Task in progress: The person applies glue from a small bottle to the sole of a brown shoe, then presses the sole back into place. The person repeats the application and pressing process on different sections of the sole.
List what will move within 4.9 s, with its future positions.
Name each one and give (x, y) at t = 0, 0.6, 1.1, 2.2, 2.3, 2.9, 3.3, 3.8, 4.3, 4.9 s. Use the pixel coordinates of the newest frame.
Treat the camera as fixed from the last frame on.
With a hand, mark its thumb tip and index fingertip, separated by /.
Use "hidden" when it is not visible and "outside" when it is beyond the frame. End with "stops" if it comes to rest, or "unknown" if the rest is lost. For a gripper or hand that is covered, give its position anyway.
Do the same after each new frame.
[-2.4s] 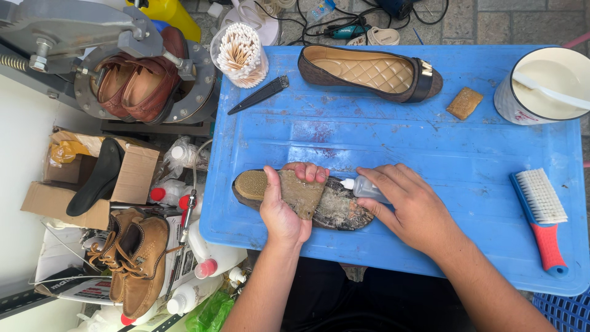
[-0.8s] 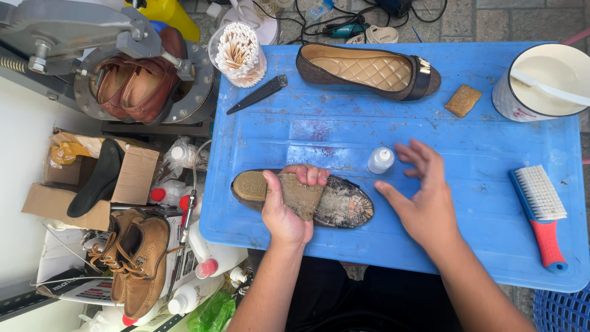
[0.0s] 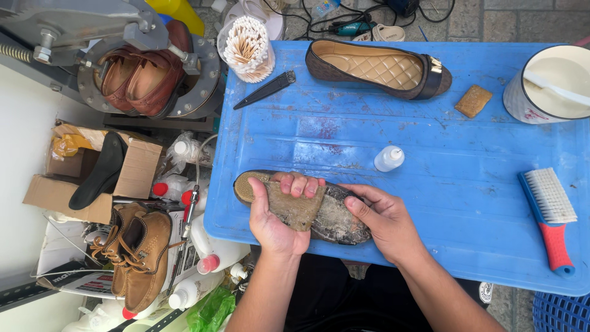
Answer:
brown shoe with loose tan sole: (306, 207) (303, 199) (308, 188) (312, 180) stops
small clear glue bottle: (389, 159) (389, 159) (389, 159) (389, 159) (389, 159) (389, 159) (379, 164) (360, 177) (354, 178) (359, 179)
left hand: (245, 177)/(283, 190) (250, 171)/(290, 175) (347, 217)/(327, 182) (338, 181)/(325, 150) (335, 186)/(334, 142) (332, 152)/(342, 152) (307, 131)/(338, 147) (295, 129)/(336, 144) (291, 126)/(333, 140) (283, 119)/(324, 132)
right hand: (349, 199)/(339, 188) (355, 196)/(349, 177) (360, 209)/(361, 175) (364, 195)/(364, 166) (365, 195)/(364, 167) (376, 192)/(390, 172) (371, 177)/(381, 150) (360, 195)/(346, 166) (365, 195)/(339, 165) (358, 194)/(346, 167)

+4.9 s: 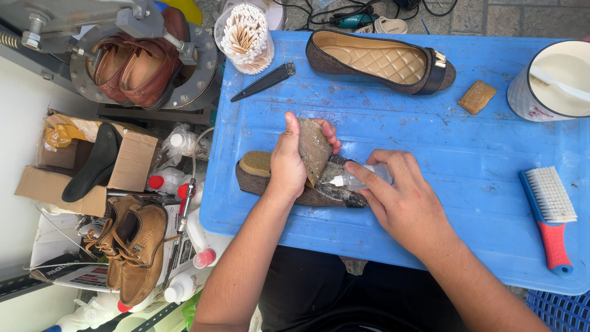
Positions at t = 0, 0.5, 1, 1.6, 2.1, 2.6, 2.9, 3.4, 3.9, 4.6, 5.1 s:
left hand: (284, 114)/(326, 129) (277, 111)/(321, 128) (276, 108)/(320, 126) (271, 105)/(315, 125) (263, 132)/(317, 138) (259, 148)/(314, 151) (251, 150)/(306, 150) (245, 155)/(299, 153) (250, 151)/(306, 156) (243, 166)/(299, 165) (236, 167)/(289, 164)
right hand: (360, 192)/(349, 165) (366, 193)/(346, 167) (367, 193)/(343, 167) (361, 197)/(345, 171) (358, 193)/(361, 164) (360, 195)/(359, 164) (358, 194)/(356, 166) (356, 195)/(354, 164) (359, 195)/(358, 165) (358, 192)/(360, 164) (356, 191)/(361, 174)

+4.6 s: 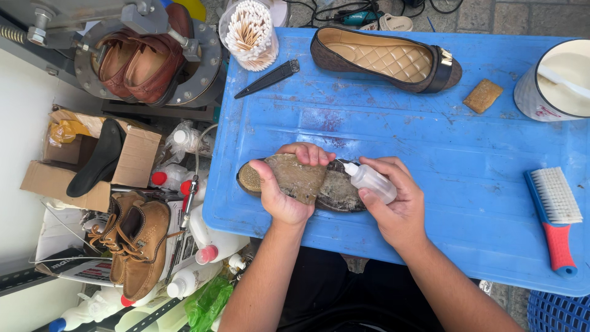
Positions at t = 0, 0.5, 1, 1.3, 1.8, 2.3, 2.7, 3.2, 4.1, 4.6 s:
brown shoe with loose tan sole: (308, 183) (307, 182) (307, 181) (306, 181) (308, 181) (306, 179) (310, 194) (311, 200) (312, 210) (312, 213)
small clear glue bottle: (372, 182) (371, 183) (370, 180) (366, 180) (363, 181) (367, 182) (413, 153) stops
left hand: (247, 164)/(303, 163) (239, 165)/(293, 162) (230, 151)/(279, 152) (236, 151)/(289, 152) (235, 154)/(285, 157) (228, 150)/(276, 153) (349, 188)/(358, 176) (342, 206)/(340, 185) (301, 206)/(310, 195) (282, 196)/(296, 187)
right hand: (362, 190)/(365, 163) (360, 190)/(365, 172) (363, 187)/(364, 168) (356, 184)/(362, 168) (353, 186)/(360, 169) (361, 190)/(362, 172) (406, 165)/(434, 134) (400, 200)/(411, 182) (338, 207)/(324, 202) (335, 210)/(324, 211)

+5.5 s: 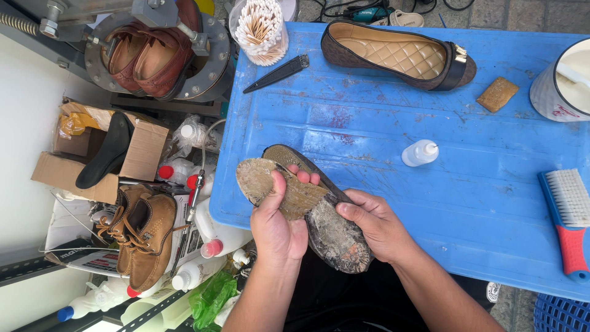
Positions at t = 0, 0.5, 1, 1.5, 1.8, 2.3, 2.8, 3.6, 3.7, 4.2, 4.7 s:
brown shoe with loose tan sole: (316, 208) (326, 197) (337, 185) (331, 180) (333, 186) (327, 189) (332, 188) (336, 179) (335, 178) (336, 175) (342, 165)
left hand: (272, 173)/(292, 168) (357, 196)/(361, 173) (347, 178)/(345, 164) (354, 182)/(350, 169) (352, 216)/(341, 182) (334, 205)/(290, 172) (339, 189)/(316, 171) (331, 202)/(302, 150) (340, 208)/(358, 150) (365, 165)/(389, 133) (362, 138)/(368, 137)
right hand: (341, 205)/(328, 207) (360, 194)/(346, 185) (365, 182)/(361, 166) (342, 222)/(363, 152) (353, 188)/(355, 171) (336, 205)/(328, 182) (347, 176)/(338, 168) (344, 203)/(336, 180) (344, 202)/(343, 172) (326, 221)/(395, 150) (401, 183)/(449, 167)

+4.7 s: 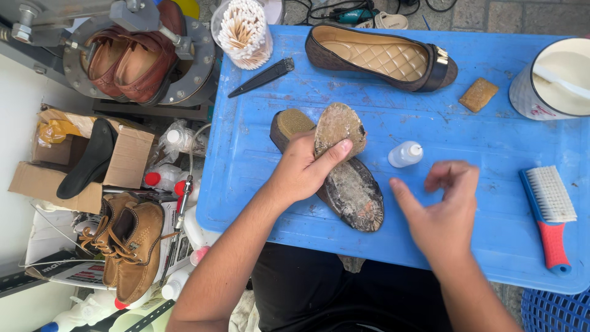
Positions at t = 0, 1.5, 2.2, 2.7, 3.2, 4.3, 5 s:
small clear glue bottle: (405, 154) (378, 165) (364, 163) (377, 160) (370, 162) (376, 158) (376, 161)
left hand: (349, 143)/(355, 142) (329, 134)/(317, 148) (327, 130)/(317, 145) (325, 129)/(320, 143) (324, 128)/(318, 145) (319, 127)/(317, 147) (318, 125)/(317, 146)
right hand: (389, 186)/(435, 169) (369, 183)/(375, 152) (363, 181)/(357, 149) (371, 175)/(371, 144) (364, 177)/(364, 146) (371, 173)/(371, 144) (371, 173)/(374, 147)

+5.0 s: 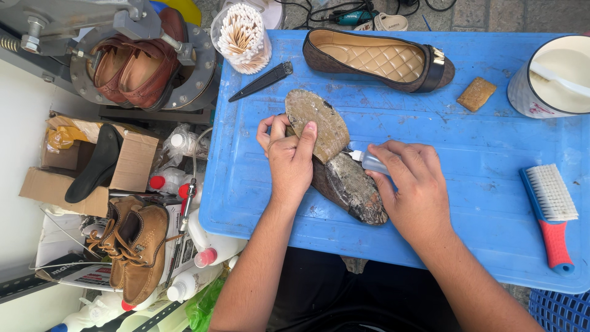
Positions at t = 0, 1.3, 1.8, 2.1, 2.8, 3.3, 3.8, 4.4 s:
brown shoe with loose tan sole: (330, 166) (327, 166) (325, 167) (324, 167) (322, 166) (329, 173) (308, 196) (280, 186)
small clear glue bottle: (374, 162) (367, 164) (360, 168) (363, 167) (366, 167) (411, 144) (399, 151) (399, 151)
left hand: (316, 128)/(316, 148) (309, 124)/(315, 143) (307, 123)/(314, 140) (305, 123)/(311, 145) (297, 119)/(307, 132) (321, 143)/(326, 144) (294, 178)/(301, 167) (329, 225)/(274, 179)
right hand: (370, 175)/(372, 148) (370, 174)/(367, 151) (363, 174)/(355, 155) (368, 176)/(359, 156) (370, 176)/(364, 155) (404, 153)/(433, 120) (330, 221)/(336, 177) (287, 194)/(274, 179)

